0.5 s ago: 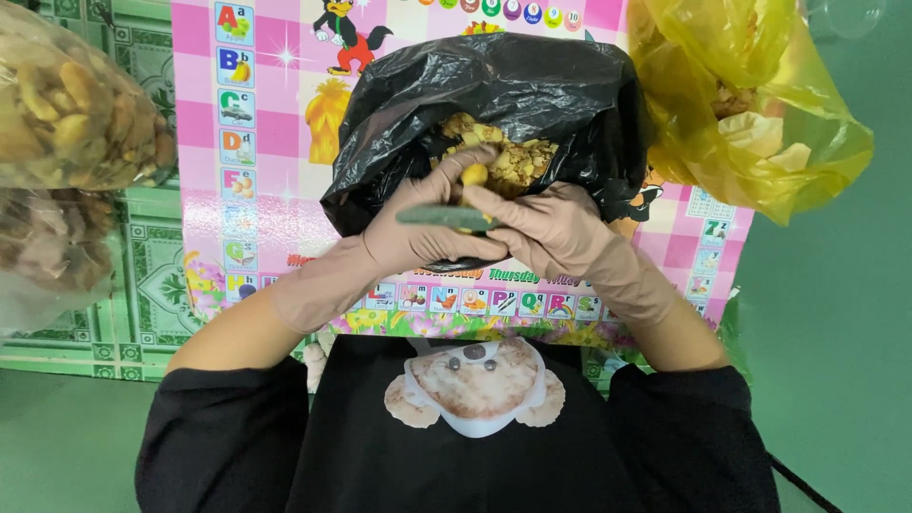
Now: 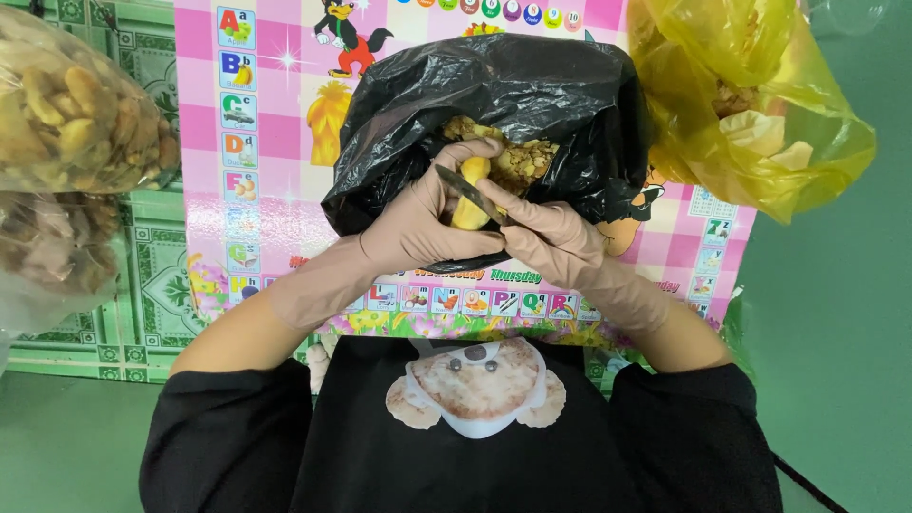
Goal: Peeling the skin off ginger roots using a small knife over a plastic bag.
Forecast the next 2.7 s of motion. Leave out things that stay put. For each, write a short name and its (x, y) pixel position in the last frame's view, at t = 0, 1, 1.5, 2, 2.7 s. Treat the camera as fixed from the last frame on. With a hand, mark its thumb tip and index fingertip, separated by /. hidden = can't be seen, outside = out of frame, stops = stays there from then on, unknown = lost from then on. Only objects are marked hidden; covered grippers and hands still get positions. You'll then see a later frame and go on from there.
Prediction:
small knife with orange handle: (482, 202) (473, 218) (477, 159) (470, 214) (466, 216)
left hand: (497, 239)/(496, 146) (500, 250)/(495, 146) (496, 231)/(486, 130) (493, 239)/(475, 128) (496, 234)/(496, 188)
right hand: (507, 229)/(485, 182) (496, 233)/(476, 178) (510, 204)/(495, 164) (495, 236)/(490, 155) (504, 242)/(500, 186)

